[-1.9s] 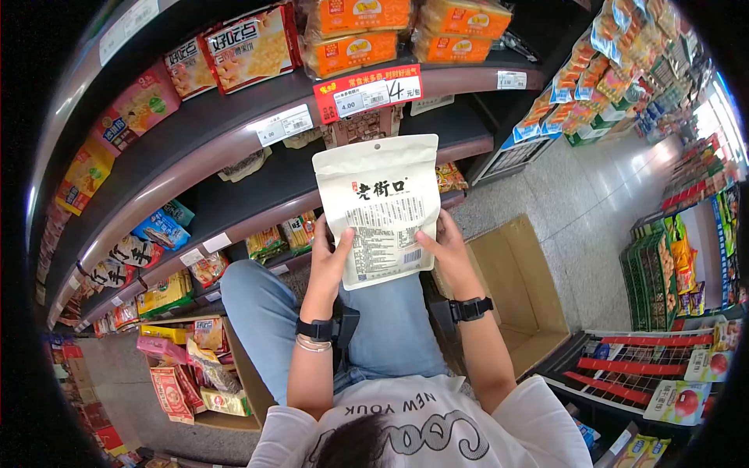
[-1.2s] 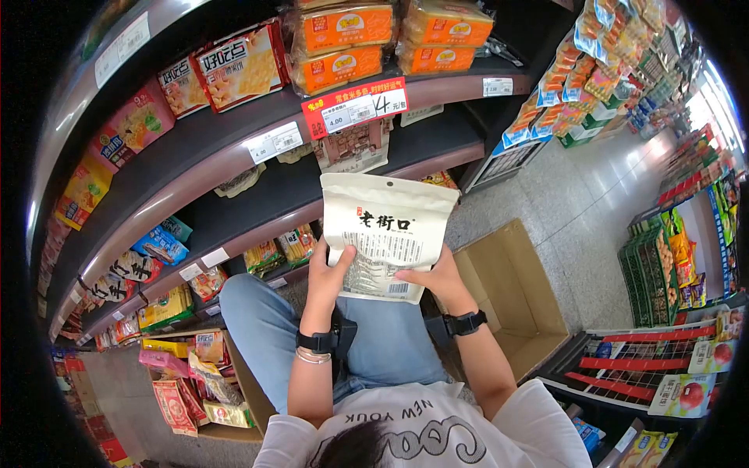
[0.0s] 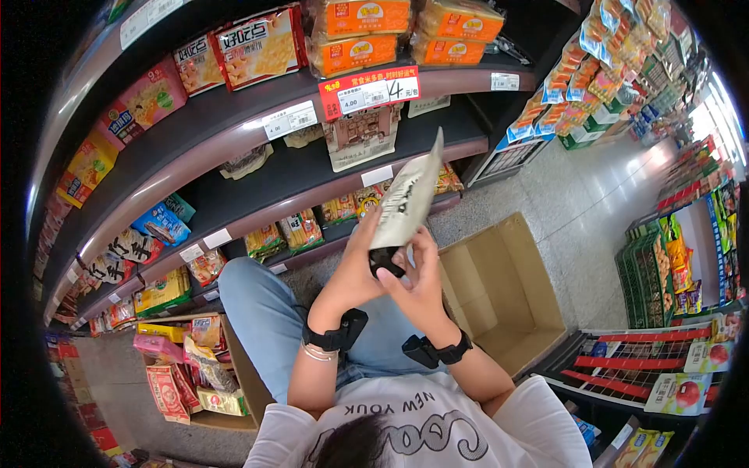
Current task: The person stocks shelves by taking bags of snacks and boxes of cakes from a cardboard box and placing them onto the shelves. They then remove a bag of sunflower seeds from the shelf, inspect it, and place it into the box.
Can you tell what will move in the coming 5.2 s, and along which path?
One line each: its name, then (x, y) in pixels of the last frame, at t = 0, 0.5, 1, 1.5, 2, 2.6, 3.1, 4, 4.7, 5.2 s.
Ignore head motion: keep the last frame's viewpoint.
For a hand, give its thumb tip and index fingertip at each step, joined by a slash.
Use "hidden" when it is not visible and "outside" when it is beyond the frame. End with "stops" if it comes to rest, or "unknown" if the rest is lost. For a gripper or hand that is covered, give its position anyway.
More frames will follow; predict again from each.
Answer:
white printed snack pouch: (407, 205) (366, 213) (368, 199) (425, 169) (446, 142) (450, 121) (443, 123) hidden (415, 126) (415, 126)
left hand: (404, 278)/(380, 207) (345, 242)/(333, 218) (335, 216)/(318, 204) (397, 171)/(387, 170) (420, 138)/(411, 145) (439, 110)/(432, 106) (429, 125)/(413, 110) (354, 192)/(357, 181) outside/(119, 458) (181, 431)/(178, 427)
right hand: (379, 274)/(407, 235) (406, 229)/(423, 205) (415, 212)/(420, 212) (460, 189)/(462, 191) (477, 150)/(480, 151) (476, 100)/(476, 96) (462, 112)/(469, 102) (512, 272)/(507, 265) (194, 372)/(188, 356) (198, 362)/(196, 355)

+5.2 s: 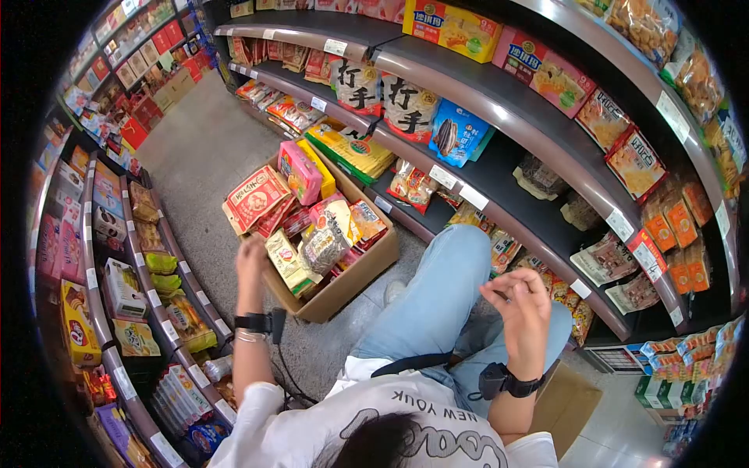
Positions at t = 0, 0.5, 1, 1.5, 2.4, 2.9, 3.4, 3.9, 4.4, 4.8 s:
cardboard box filled with snacks: (314, 234) (312, 230) (307, 231) (303, 224) (297, 209) (281, 197) (265, 183) (259, 177) (260, 181) (258, 184)
left hand: (261, 244)/(260, 237) (293, 300)/(288, 300) (294, 309)/(297, 310) (294, 306)/(298, 307) (287, 296)/(288, 289) (274, 274)/(276, 267) (254, 250)/(258, 247) (248, 244)/(252, 240) (244, 241)/(248, 239) (244, 234)/(246, 235)
right hand: (519, 284)/(512, 276) (484, 247)/(480, 242) (449, 213)/(444, 211) (407, 215)/(406, 220) (365, 198)/(367, 213) (342, 176)/(346, 191) (316, 152)/(326, 169) (300, 149)/(309, 154) (326, 144)/(324, 152) (381, 114)/(383, 111)

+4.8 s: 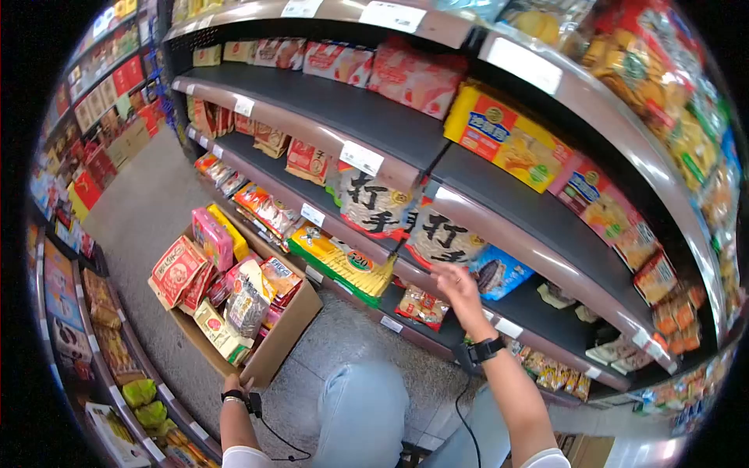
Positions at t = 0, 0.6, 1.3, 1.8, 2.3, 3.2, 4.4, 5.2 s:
cardboard box filled with snacks: (234, 298) (226, 284) stops
cream and orange bag of sunflower seeds: (248, 300) (248, 300) (248, 300) (248, 300) (248, 300) (248, 300) (241, 290) (300, 244)
left hand: (236, 371)/(237, 369) (237, 337)/(224, 336) (313, 132)/(325, 137) (324, 128)/(333, 127) (324, 126)/(342, 128) (221, 176)/(236, 170) (236, 296)/(229, 288) (272, 258)/(281, 243)
right hand: (441, 277)/(437, 267) (506, 251)/(526, 218) (520, 252)/(529, 219) (520, 242)/(527, 218) (522, 241)/(527, 219) (467, 253)/(500, 208) (256, 287)/(262, 295) (349, 238)/(338, 235)

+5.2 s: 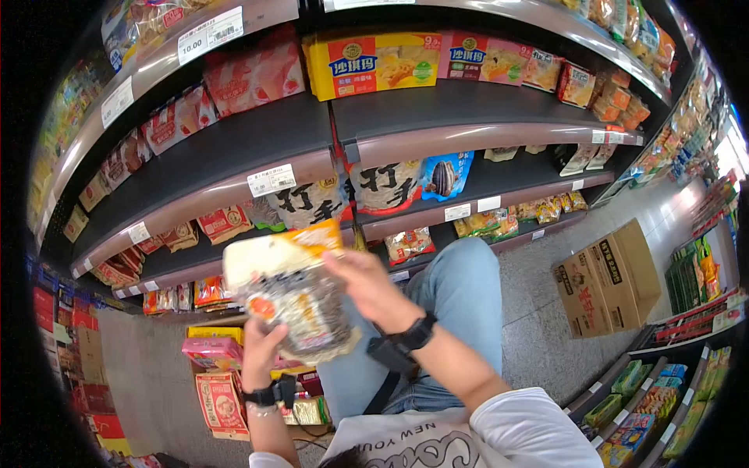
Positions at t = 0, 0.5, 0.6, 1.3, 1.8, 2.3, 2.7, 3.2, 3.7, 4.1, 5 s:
cream and orange bag of sunflower seeds: (293, 295) (392, 269) (397, 267) (403, 275) (409, 272) (427, 252) (386, 254) (390, 269) (390, 267) (405, 248) (491, 246)
left hand: (283, 326)/(275, 307) (375, 284)/(373, 274) (379, 281)/(376, 272) (385, 283)/(386, 278) (379, 282)/(386, 279) (400, 288)/(372, 272) (393, 273)/(386, 265) (374, 282)/(375, 275) (378, 279)/(375, 269) (420, 273)/(404, 251) (476, 254)/(465, 243)
right hand: (327, 254)/(315, 259) (417, 283)/(411, 272) (422, 281)/(415, 270) (424, 306)/(415, 284) (429, 293)/(422, 278) (429, 282)/(435, 264) (418, 310)/(414, 281) (432, 296)/(429, 279) (431, 290)/(437, 269) (420, 322)/(443, 251) (519, 284)/(497, 259)

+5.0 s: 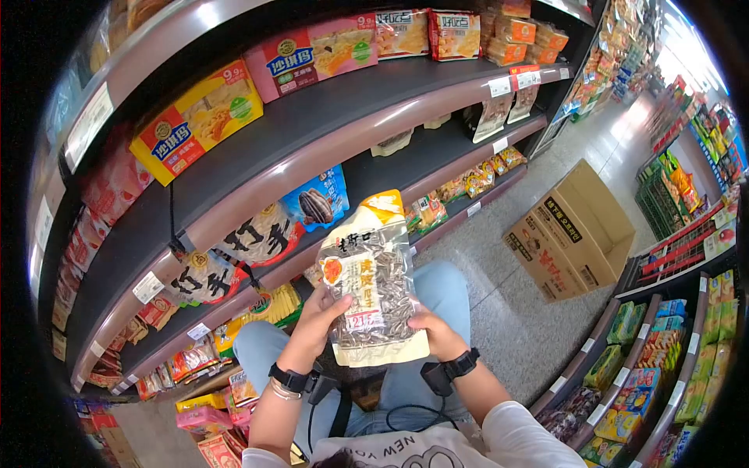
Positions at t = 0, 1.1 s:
cream and orange bag of sunflower seeds: (370, 281) (405, 162)
left hand: (349, 299)/(345, 282) (371, 160)/(367, 161)
right hand: (408, 323)/(384, 292) (416, 165)/(425, 128)

